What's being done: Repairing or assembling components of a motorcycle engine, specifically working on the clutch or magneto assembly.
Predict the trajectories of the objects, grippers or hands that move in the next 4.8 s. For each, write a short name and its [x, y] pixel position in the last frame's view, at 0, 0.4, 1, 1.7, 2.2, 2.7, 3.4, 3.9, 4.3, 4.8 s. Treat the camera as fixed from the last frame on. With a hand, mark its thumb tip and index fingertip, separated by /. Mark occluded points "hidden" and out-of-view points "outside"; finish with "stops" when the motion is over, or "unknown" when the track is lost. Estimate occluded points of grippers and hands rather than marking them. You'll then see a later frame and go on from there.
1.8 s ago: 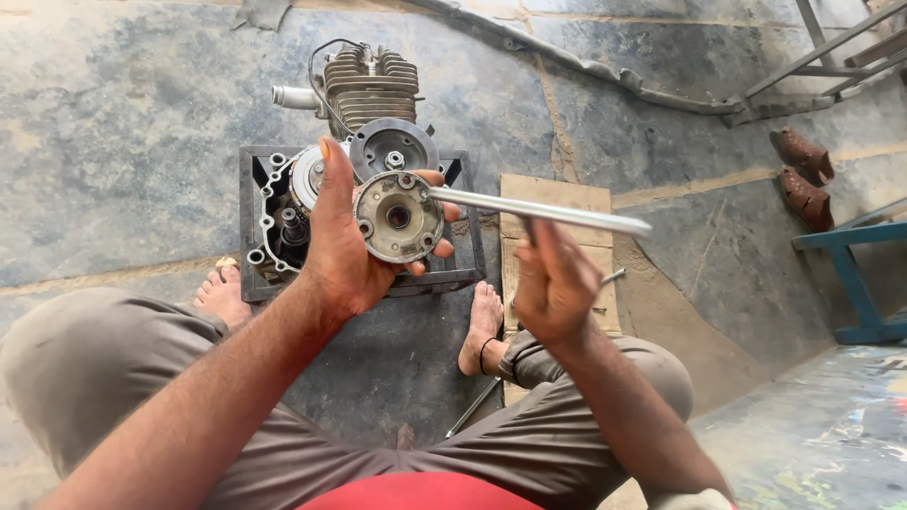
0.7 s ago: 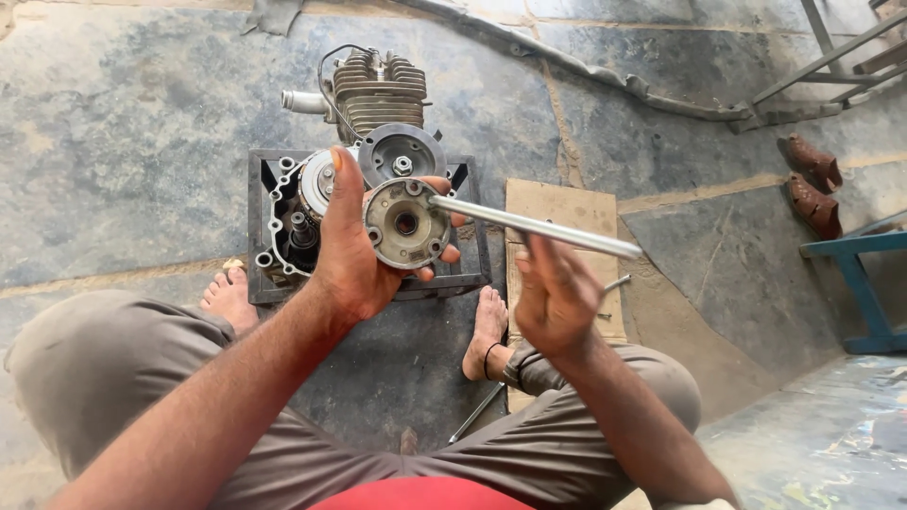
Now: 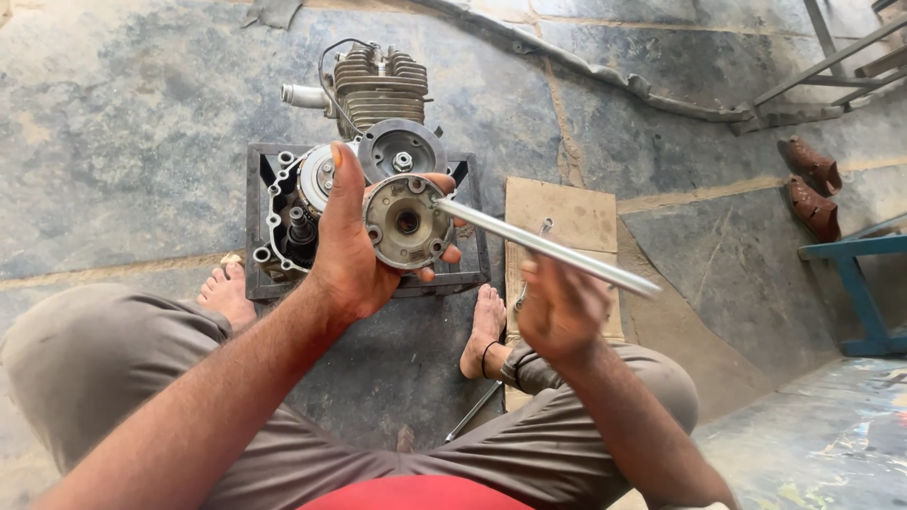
T-handle socket wrench: [543, 259] [545, 248] [539, 248] [525, 244] [542, 256] [519, 241] [516, 225] [518, 223] [530, 191] [525, 190]
left hand: [327, 152]/[447, 186] [325, 149]/[445, 186] [327, 153]/[445, 190] [327, 152]/[445, 186] [325, 152]/[443, 185] [326, 154]/[442, 187] [345, 166]/[441, 200] [355, 178]/[440, 198] [343, 153]/[441, 178] [346, 161]/[438, 181]
right hand: [536, 266]/[556, 239] [529, 260]/[541, 229] [522, 259]/[536, 226] [531, 263]/[549, 234] [524, 260]/[536, 231] [514, 262]/[523, 232] [509, 253]/[528, 210] [525, 254]/[541, 209] [531, 227]/[551, 178] [522, 225]/[533, 182]

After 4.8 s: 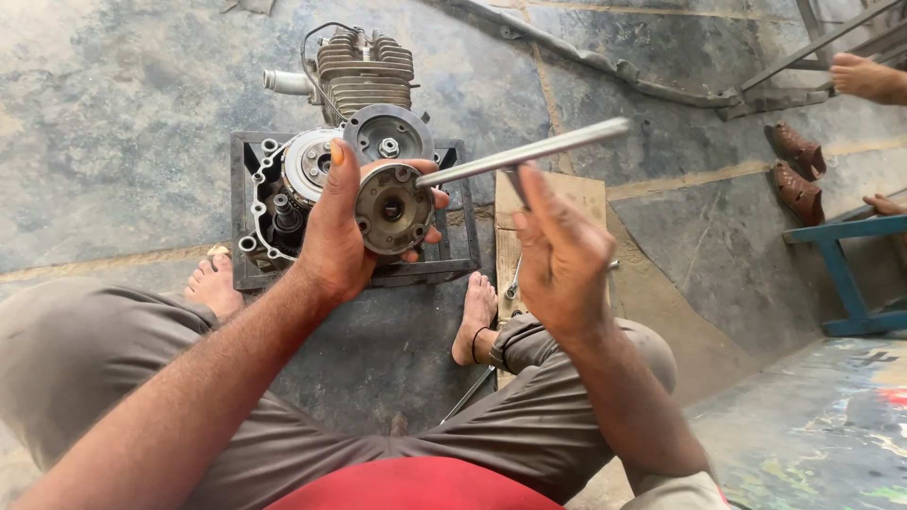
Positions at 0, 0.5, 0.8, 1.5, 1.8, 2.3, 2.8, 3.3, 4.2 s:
round metal clutch plate: [393, 210] [393, 210] [392, 212] [387, 214] [388, 212] [390, 217] [376, 227] [381, 201] [390, 207]
T-handle socket wrench: [516, 174] [502, 179] [496, 181] [494, 185] [508, 189] [487, 192] [461, 200] [533, 162] [527, 178]
left hand: [331, 145]/[428, 167] [336, 148]/[425, 175] [337, 148]/[424, 178] [336, 151]/[421, 181] [336, 151]/[421, 179] [336, 158]/[423, 184] [321, 164]/[409, 187] [312, 141]/[414, 155] [327, 153]/[420, 157]
right hand: [513, 210]/[523, 166] [518, 215]/[525, 176] [518, 220]/[519, 180] [515, 228]/[497, 189] [518, 227]/[504, 183] [514, 232]/[493, 187] [505, 237]/[482, 194] [530, 195]/[543, 148] [532, 217]/[544, 177]

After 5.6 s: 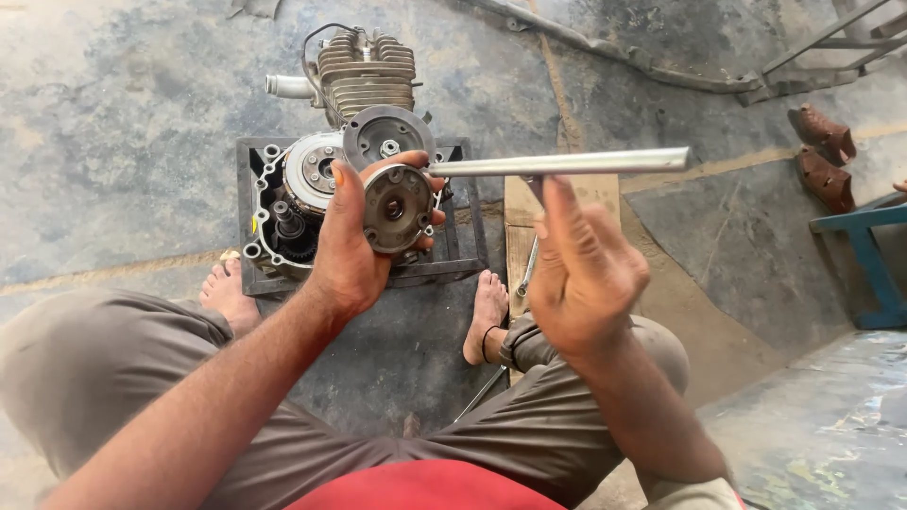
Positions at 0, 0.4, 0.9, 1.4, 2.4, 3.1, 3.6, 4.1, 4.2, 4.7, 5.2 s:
T-handle socket wrench: [539, 181] [489, 179] [502, 179] [526, 181] [524, 179] [479, 187] [477, 189] [481, 186] [517, 190] [530, 191] [519, 190]
left hand: [329, 168]/[414, 162] [331, 174]/[414, 162] [332, 177]/[415, 161] [334, 177]/[414, 163] [336, 178]/[415, 166] [342, 179]/[418, 171] [345, 183]/[423, 172] [352, 185]/[425, 172] [349, 181]/[423, 172] stops
right hand: [526, 216]/[531, 178] [513, 219]/[514, 182] [518, 217]/[515, 178] [516, 220]/[518, 181] [519, 228]/[506, 176] [509, 231]/[492, 190] [517, 237]/[491, 191] [519, 235]/[501, 189] [524, 235]/[507, 187] [536, 231]/[521, 188] [532, 236]/[513, 190]

